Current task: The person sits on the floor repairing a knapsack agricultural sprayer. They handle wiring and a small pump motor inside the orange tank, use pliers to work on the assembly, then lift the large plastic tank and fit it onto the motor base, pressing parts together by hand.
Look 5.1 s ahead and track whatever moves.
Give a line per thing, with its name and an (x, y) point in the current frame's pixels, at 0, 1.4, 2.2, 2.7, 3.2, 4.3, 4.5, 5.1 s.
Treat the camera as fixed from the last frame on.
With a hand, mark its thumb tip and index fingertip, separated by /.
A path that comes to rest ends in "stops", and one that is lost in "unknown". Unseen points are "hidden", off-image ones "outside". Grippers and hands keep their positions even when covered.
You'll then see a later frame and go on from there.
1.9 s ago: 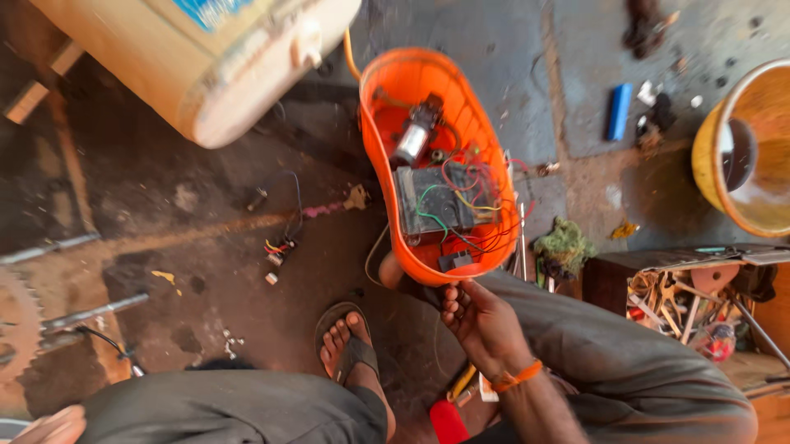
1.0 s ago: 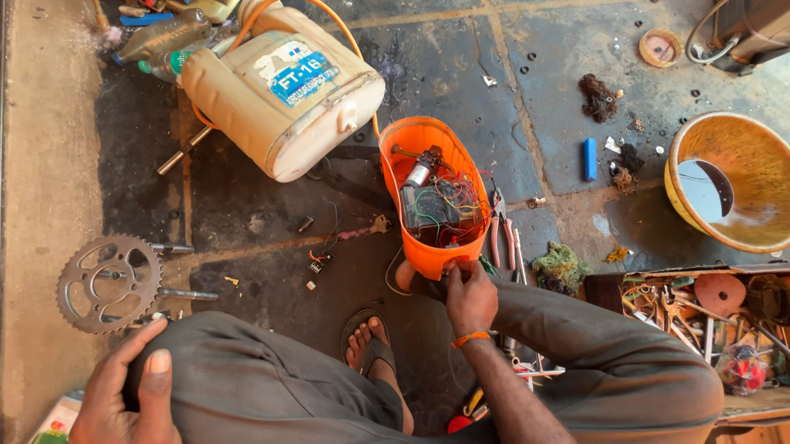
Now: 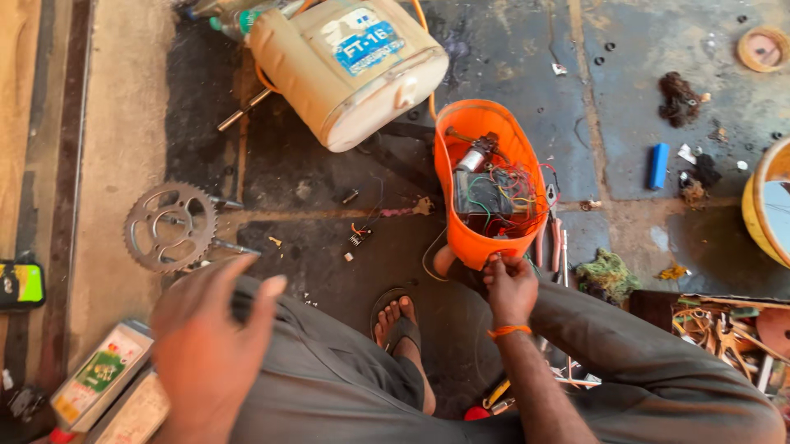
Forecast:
left hand: (271, 279)/(248, 257) (461, 280)/(465, 285) (492, 247)/(486, 226) (495, 251)/(484, 241) (497, 248)/(483, 246) (498, 243)/(490, 229) (488, 228)/(476, 209) (380, 222)/(367, 203)
right hand: (497, 256)/(495, 260) (470, 299)/(475, 281) (494, 266)/(502, 259) (496, 268)/(501, 257) (495, 264)/(517, 271) (486, 258)/(503, 259) (486, 250)/(497, 259) (486, 254)/(494, 264)

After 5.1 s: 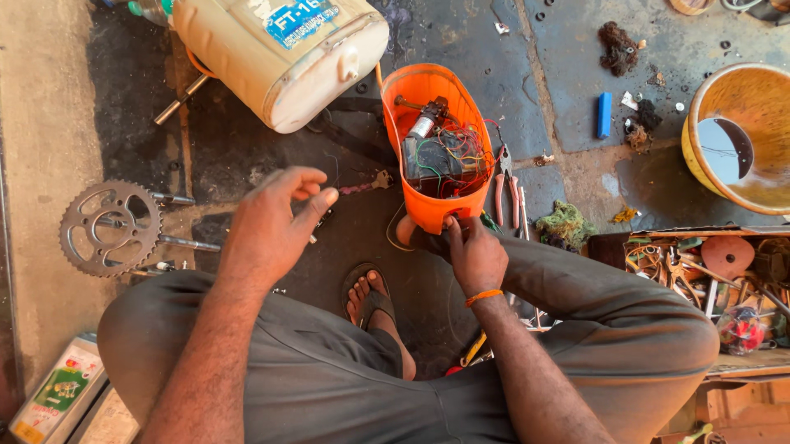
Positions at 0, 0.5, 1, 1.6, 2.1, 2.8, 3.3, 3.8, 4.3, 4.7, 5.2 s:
orange plastic sprayer base: (437, 148) (442, 148) (441, 147) (446, 146) (445, 134) (415, 158) (405, 169) (405, 169) (405, 169) hidden hidden
beige FT-16 sprayer tank: (281, 49) (281, 49) (281, 49) (281, 49) (281, 49) (281, 49) (281, 49) (291, 65) (266, 27) (345, 128) (385, 162)
orange rubber hose: (378, 74) (378, 74) (378, 74) (378, 74) (378, 74) (378, 74) (378, 74) (378, 74) (378, 74) (378, 74) (350, 42)
left hand: (333, 196)/(318, 179) (351, 207)/(336, 188) (357, 209)/(343, 189) (194, 166)/(189, 143) (333, 308)/(330, 304) (307, 316)/(312, 312) (266, 153)/(272, 174) (171, 40)/(185, 56) (140, 20)/(175, 39) (224, 122)/(243, 134) (304, 101)/(270, 81)
right hand: (450, 221)/(460, 230) (468, 217)/(450, 226) (466, 215)/(452, 228) (478, 217)/(500, 197) (465, 186)/(470, 177) (398, 225)/(395, 219) (449, 119)/(453, 128) unknown

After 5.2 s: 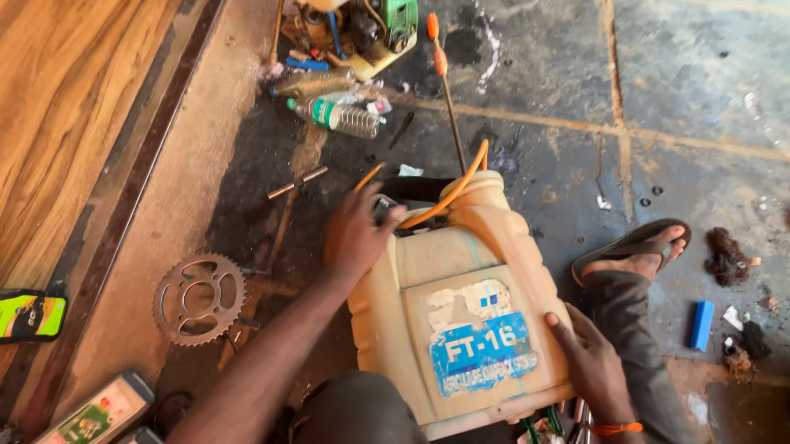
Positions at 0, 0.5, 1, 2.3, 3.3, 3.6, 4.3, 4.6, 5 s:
beige FT-16 sprayer tank: (459, 308) (461, 312) (458, 321) (455, 323) (438, 319) (434, 311) (328, 256) (307, 264) (280, 253)
orange rubber hose: (459, 185) (453, 31) (590, 129) (561, 82) (483, 117) stops
left hand: (399, 217)/(375, 191) (450, 39)/(446, 44) (554, 186)/(550, 104) (550, 105)/(541, 120) (443, 156)/(420, 169) (422, 211)/(403, 216) (264, 157)/(245, 189) (233, 166)/(219, 199) (209, 167)/(202, 199)
right hand: (553, 320)/(562, 308) (559, 323)/(568, 308) (552, 325)/(564, 310) (543, 342)/(563, 323) (547, 373)/(564, 352) (571, 351)/(542, 357) (503, 298)/(503, 293) (467, 311)/(463, 298) (458, 313)/(454, 300)

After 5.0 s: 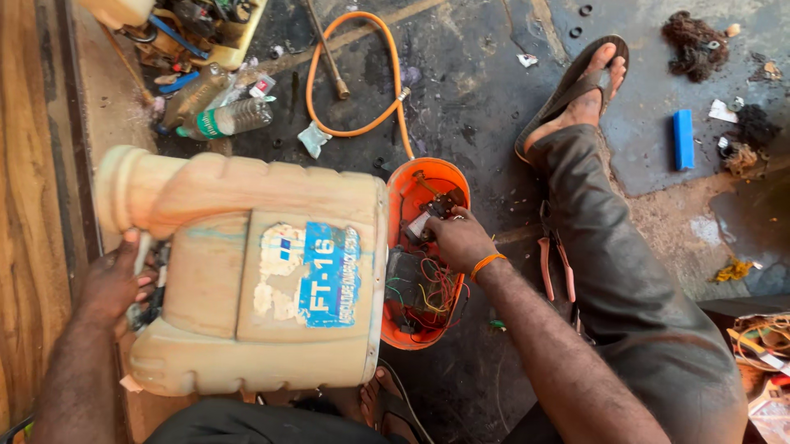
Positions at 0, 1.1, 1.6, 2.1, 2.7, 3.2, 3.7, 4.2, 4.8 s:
beige FT-16 sprayer tank: (244, 274) (268, 254) (251, 253) (252, 231) (257, 225) (250, 221) (254, 230) (262, 219) (262, 219)
left hand: (133, 233)/(152, 261) (171, 211)/(152, 242) (139, 202)/(147, 231) (150, 165)/(163, 200) (159, 149)/(151, 191) (152, 146)/(142, 190) (149, 162)/(145, 205) (161, 145)/(153, 190) (165, 138)/(156, 186)
right hand: (440, 246)/(432, 235) (449, 250)/(441, 232) (431, 250)/(426, 233) (423, 251)/(419, 242) (426, 252)/(418, 244) (426, 257)/(416, 237) (413, 264)/(414, 241) (424, 255)/(422, 237) (426, 251)/(430, 254)

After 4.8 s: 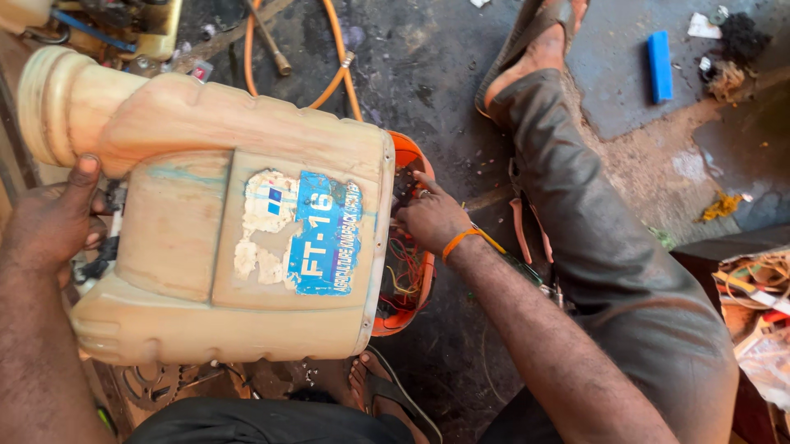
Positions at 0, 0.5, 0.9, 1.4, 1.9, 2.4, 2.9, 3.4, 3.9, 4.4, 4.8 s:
beige FT-16 sprayer tank: (222, 222) (209, 221) (206, 222) (206, 222) (209, 221) (217, 217) (213, 214) (212, 209) (201, 212) (216, 201) (227, 202)
left hand: (90, 158)/(99, 209) (80, 152)/(87, 204) (79, 154)/(86, 203) (81, 154)/(87, 205) (83, 153)/(95, 199) (126, 163)/(93, 169) (132, 166)/(98, 160) (131, 160)/(93, 153) (121, 163)/(101, 167) (124, 138)/(105, 138) (145, 138)/(121, 132)
right hand: (400, 226)/(406, 228) (395, 229)/(398, 230) (395, 234)/(400, 232) (395, 233)/(393, 228) (392, 234)/(390, 227) (390, 232)/(387, 226) (385, 234)/(390, 227) (384, 233)/(389, 228) (384, 235)/(384, 227) (389, 236)/(388, 229) (393, 234)/(391, 228)

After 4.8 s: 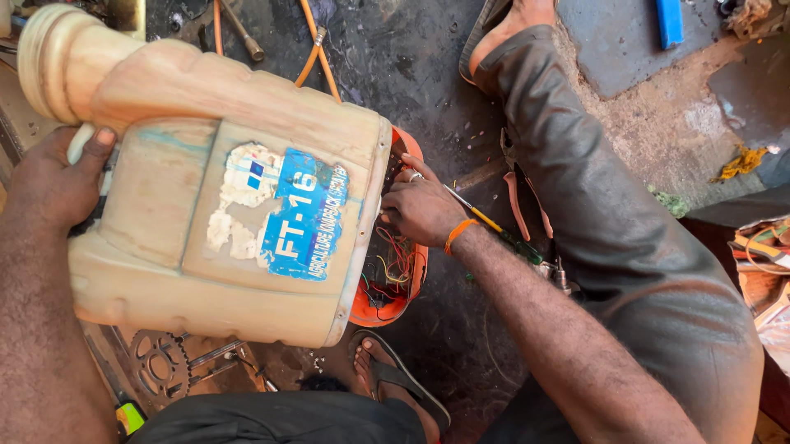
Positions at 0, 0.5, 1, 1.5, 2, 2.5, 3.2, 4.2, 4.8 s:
beige FT-16 sprayer tank: (212, 197) (221, 201) (242, 199) (250, 201) (246, 207) (241, 207) (231, 214) (222, 210) (215, 208)
left hand: (117, 133)/(94, 130) (117, 145)/(93, 142) (140, 141)/(118, 138) (144, 143)/(127, 147) (138, 154)/(124, 164) (137, 155)/(117, 163) (126, 169)/(104, 175) (121, 161)/(102, 172) (108, 160)/(91, 171)
right hand: (386, 219)/(384, 214) (393, 214)/(390, 209) (399, 218)/(396, 208) (424, 210)/(405, 199) (419, 213)/(399, 190) (416, 211)/(398, 192) (395, 210)/(391, 192) (394, 220)/(389, 194) (388, 222)/(383, 187)

